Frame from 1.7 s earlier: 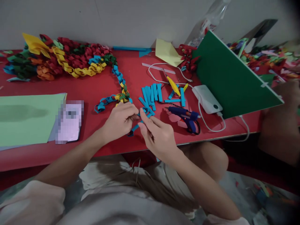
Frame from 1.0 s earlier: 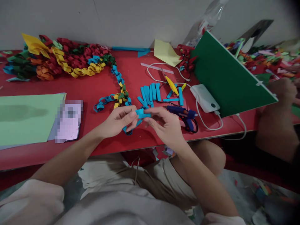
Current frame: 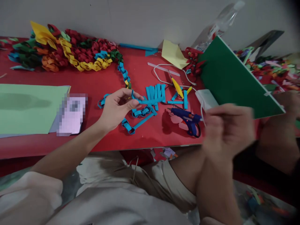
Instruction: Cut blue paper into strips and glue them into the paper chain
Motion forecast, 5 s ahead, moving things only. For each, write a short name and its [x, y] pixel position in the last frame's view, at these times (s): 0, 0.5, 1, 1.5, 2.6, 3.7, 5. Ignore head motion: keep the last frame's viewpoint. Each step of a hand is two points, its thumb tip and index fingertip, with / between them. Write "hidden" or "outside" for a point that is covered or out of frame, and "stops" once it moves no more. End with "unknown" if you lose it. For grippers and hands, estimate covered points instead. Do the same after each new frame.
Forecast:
blue paper strip: [142, 101] [161, 118] [148, 126] [115, 121] [130, 112] [147, 109] [145, 99]
blue, yellow and green paper chain: [128, 85] [128, 85] [128, 85] [111, 102] [118, 102] [111, 105] [131, 111]
left hand: [141, 103]/[137, 99] [103, 106]/[98, 97] [104, 109]/[103, 102] [102, 122]/[103, 116] [121, 118]/[119, 100] [109, 112]/[104, 100] [138, 96]/[139, 82]
right hand: [197, 115]/[203, 108] [157, 122]/[160, 120] [139, 128]/[143, 127] [114, 125]/[120, 126] [132, 110]/[134, 109] [146, 110]/[149, 103] [151, 103]/[152, 99]

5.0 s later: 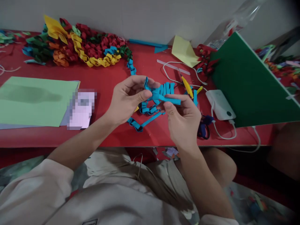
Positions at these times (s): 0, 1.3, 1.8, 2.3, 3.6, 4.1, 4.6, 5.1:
blue paper strip: [160, 97] [153, 97] [136, 76] [154, 100] stops
blue, yellow and green paper chain: [143, 109] [146, 108] [135, 104] [144, 106] [140, 104] stops
dark blue glue gun: [205, 122] [205, 122] [195, 117] [225, 116] [204, 119] stops
left hand: [155, 94]/[153, 79] [151, 97]/[153, 88] [128, 78]/[131, 63] [153, 106]/[158, 87] [156, 106]/[152, 95] stops
right hand: [166, 102]/[167, 98] [188, 106]/[197, 86] [191, 122]/[196, 116] [203, 123]/[192, 115] [189, 127]/[188, 125] stops

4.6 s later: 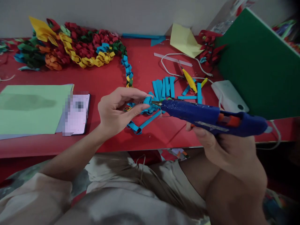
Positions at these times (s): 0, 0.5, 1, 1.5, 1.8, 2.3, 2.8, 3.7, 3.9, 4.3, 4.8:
blue paper strip: [148, 101] [149, 101] [147, 97] [147, 95] [150, 99] [151, 101] [153, 104] [151, 98] [157, 98] [157, 103] [160, 105]
blue, yellow and green paper chain: [134, 106] [133, 106] [140, 109] [142, 109] [129, 109] [130, 109] [129, 108] [128, 109] [132, 111] [136, 115] [127, 109]
dark blue glue gun: [209, 119] [209, 120] [222, 113] [215, 112] [210, 112] stops
left hand: [150, 108]/[146, 95] [151, 109]/[147, 95] [147, 103]/[139, 89] [144, 102]/[142, 92] [146, 107]/[145, 96] [146, 106]/[149, 99] [150, 108]/[146, 105] [146, 103]/[142, 98] [150, 112]/[156, 93] [147, 116]/[154, 103] [72, 149]/[63, 136]
right hand: [192, 130]/[191, 127] [194, 130]/[191, 127] [205, 121]/[197, 118] unknown

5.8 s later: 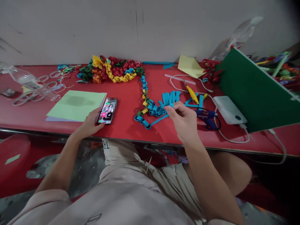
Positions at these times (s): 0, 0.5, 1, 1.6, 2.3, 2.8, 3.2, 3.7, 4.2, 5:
blue paper strip: [171, 106] [168, 106] [169, 106] [167, 108] [168, 107] [168, 108] [166, 107] [166, 108] [164, 107] [162, 109]
left hand: [104, 121]/[103, 107] [105, 117]/[104, 108] [107, 101]/[110, 99] [110, 107]/[112, 101] [106, 101]/[101, 88] [108, 103]/[111, 103] [107, 111]/[107, 99] [106, 119]/[103, 102] [105, 119]/[104, 104] [106, 120]/[106, 106]
right hand: [166, 108]/[171, 116] [165, 108]/[169, 116] [164, 108]/[169, 116] [162, 109]/[168, 116] [162, 109]/[168, 117] [163, 109]/[168, 117] [161, 110]/[167, 117] [161, 110]/[166, 117] [159, 110]/[165, 117] [157, 111]/[163, 118]

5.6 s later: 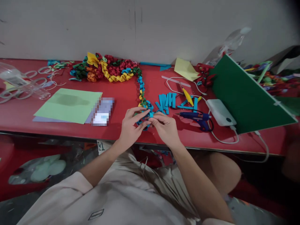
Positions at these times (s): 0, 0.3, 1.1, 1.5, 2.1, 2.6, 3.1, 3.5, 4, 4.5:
blue paper strip: [151, 115] [150, 116] [138, 128] hidden hidden hidden hidden hidden hidden hidden
blue, yellow and green paper chain: [145, 106] [145, 107] [142, 107] [143, 108] [148, 66] [137, 78] [136, 85] [136, 99] [140, 111] [140, 111]
left hand: [150, 121]/[151, 112] [147, 119]/[150, 115] [138, 128]/[138, 129] [142, 126]/[137, 128] outside outside outside/[143, 17] [144, 59]/[144, 63] [141, 143]/[147, 141] [103, 130]/[102, 117]
right hand: [149, 118]/[149, 125] [150, 119]/[147, 124] [139, 130]/[135, 126] [140, 131]/[140, 114] [155, 112]/[157, 100] [152, 108]/[155, 105] [135, 115]/[141, 115] [150, 120]/[154, 118] [158, 118]/[155, 117] [159, 120]/[156, 118]

